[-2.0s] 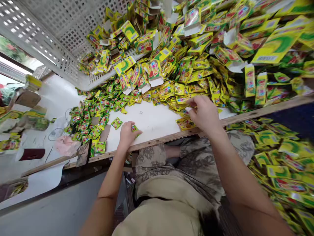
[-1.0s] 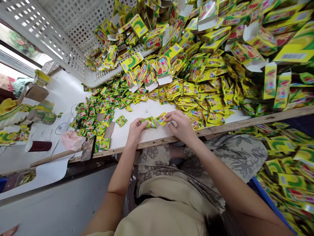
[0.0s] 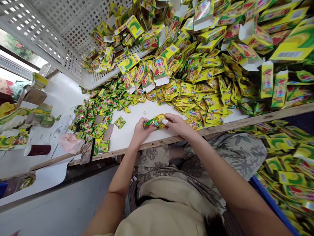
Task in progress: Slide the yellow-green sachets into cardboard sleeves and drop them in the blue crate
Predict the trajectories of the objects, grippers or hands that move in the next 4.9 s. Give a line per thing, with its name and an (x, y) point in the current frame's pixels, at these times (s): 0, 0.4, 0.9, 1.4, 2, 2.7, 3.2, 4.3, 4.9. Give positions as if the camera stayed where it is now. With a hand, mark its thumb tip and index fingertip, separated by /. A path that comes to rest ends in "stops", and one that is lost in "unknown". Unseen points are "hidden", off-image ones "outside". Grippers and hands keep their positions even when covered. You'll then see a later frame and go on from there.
small green sachet: (149, 123) (154, 124) (157, 128) (157, 127) (161, 124) (172, 106) (167, 113) hidden hidden
yellow sachet: (160, 121) (160, 123) (162, 125) (161, 124) (166, 120) (181, 104) (170, 110) (164, 113) hidden
yellow-green cardboard sleeve: (160, 70) (160, 70) (160, 70) (160, 70) (160, 69) (159, 118) (163, 123) (164, 123) (162, 127)
left hand: (157, 128)/(149, 124) (161, 131)/(155, 120) (159, 131)/(156, 127) (160, 129)/(154, 127) (159, 76)/(168, 63) (166, 123)/(158, 114) (168, 127)/(162, 119) (171, 124)/(166, 120) (171, 128)/(164, 121)
right hand: (161, 121)/(162, 123) (160, 123)/(159, 126) (158, 128)/(160, 128) (155, 129)/(162, 129) (161, 125)/(166, 125) (171, 107)/(175, 102) (170, 114)/(169, 110) (169, 111)/(165, 112) (167, 115)/(161, 119)

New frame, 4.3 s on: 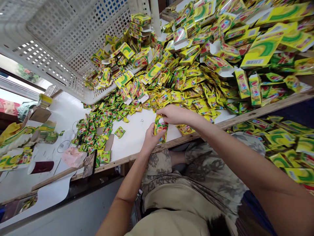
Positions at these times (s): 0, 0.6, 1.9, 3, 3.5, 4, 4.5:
yellow-green cardboard sleeve: (161, 129) (159, 134) (158, 134) (162, 136) (163, 134) (162, 132) (159, 135)
left hand: (167, 130)/(162, 126) (166, 133)/(160, 127) (164, 133)/(160, 130) (167, 139)/(165, 134) (169, 138)/(166, 132) (167, 135)/(161, 132) (166, 135)/(161, 132)
right hand: (164, 117)/(161, 119) (161, 122)/(157, 126) (163, 125)/(157, 127) (170, 131)/(169, 132) (172, 130)/(167, 132) (169, 125)/(161, 127) (165, 125)/(161, 126)

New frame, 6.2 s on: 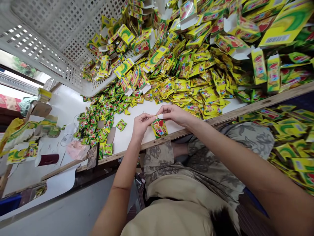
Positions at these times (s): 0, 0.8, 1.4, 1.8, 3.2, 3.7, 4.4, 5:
yellow-green cardboard sleeve: (159, 128) (160, 129) (177, 130) hidden hidden hidden hidden hidden
small green sachet: (121, 125) (121, 125) (121, 125) (121, 125) (149, 125) (150, 123) (159, 133) (159, 128)
yellow sachet: hidden hidden hidden (191, 118) (159, 123) (157, 121) (164, 132) (165, 123)
left hand: (157, 118)/(154, 118) (158, 125)/(155, 121) (180, 129)/(177, 124) (167, 118)/(166, 115) (148, 127)/(154, 119) (157, 127)/(150, 115) (166, 139)/(163, 132) (168, 136)/(160, 124)
right hand: (158, 119)/(159, 116) (162, 123)/(158, 122) (180, 119)/(178, 117) unknown

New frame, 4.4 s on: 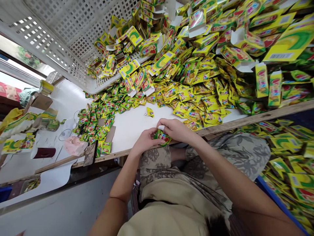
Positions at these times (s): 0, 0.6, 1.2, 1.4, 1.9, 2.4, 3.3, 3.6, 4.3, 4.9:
small green sachet: (160, 136) (160, 131) (162, 130) (163, 130) (166, 127) (161, 122) (156, 115) (156, 116) (155, 120) (153, 120)
yellow sachet: (164, 136) (165, 126) (165, 126) (166, 126) (171, 121) (164, 118) (159, 112) (158, 113) (157, 117) hidden
yellow-green cardboard sleeve: (148, 85) (148, 85) (149, 84) (150, 91) (144, 125) (151, 128) (156, 122) (156, 124) (154, 131) (154, 132)
left hand: (166, 143)/(163, 135) (168, 140)/(160, 127) (150, 88)/(155, 82) (152, 90)/(154, 91) (151, 127)/(146, 116) (155, 133)/(150, 123) (166, 123)/(152, 114) (165, 124)/(151, 113) (153, 116)/(153, 118) (152, 113)/(148, 119)
right hand: (162, 127)/(158, 130) (159, 132)/(163, 131) (160, 128)/(168, 129) (161, 127)/(169, 128) (166, 122)/(172, 122) (161, 120)/(160, 118) (165, 115)/(153, 107) (165, 118)/(158, 114) (165, 117)/(155, 115) (164, 118)/(158, 119)

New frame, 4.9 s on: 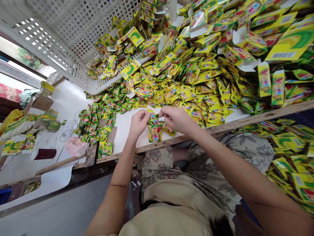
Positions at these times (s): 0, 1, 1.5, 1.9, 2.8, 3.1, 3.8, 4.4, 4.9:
left hand: (154, 113)/(149, 118) (149, 115)/(148, 121) (149, 118)/(151, 113) (164, 130)/(158, 125) (164, 129)/(159, 124) (161, 130)/(157, 127) (153, 118)/(157, 120) (151, 124)/(147, 122) (153, 124)/(150, 123)
right hand: (166, 118)/(160, 119) (160, 119)/(156, 122) (158, 118)/(156, 119) (157, 121)/(153, 125) (161, 123)/(157, 128) (163, 121)/(154, 124) (160, 123)/(161, 119) (157, 122)/(158, 121) (159, 122)/(157, 120)

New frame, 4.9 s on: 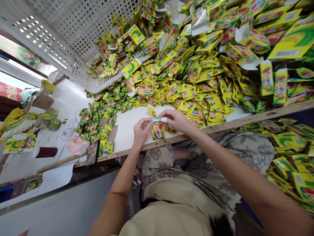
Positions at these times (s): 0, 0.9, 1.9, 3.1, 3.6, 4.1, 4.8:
bunch of small green sachets: (102, 109) (102, 109) (102, 109) (95, 116) (97, 114) (107, 111) (114, 108)
left hand: (155, 123)/(151, 122) (156, 122)/(154, 120) (153, 123)/(154, 121) (100, 119)/(92, 116) (89, 106)/(83, 107) (104, 102)/(102, 101) (111, 108)/(110, 101)

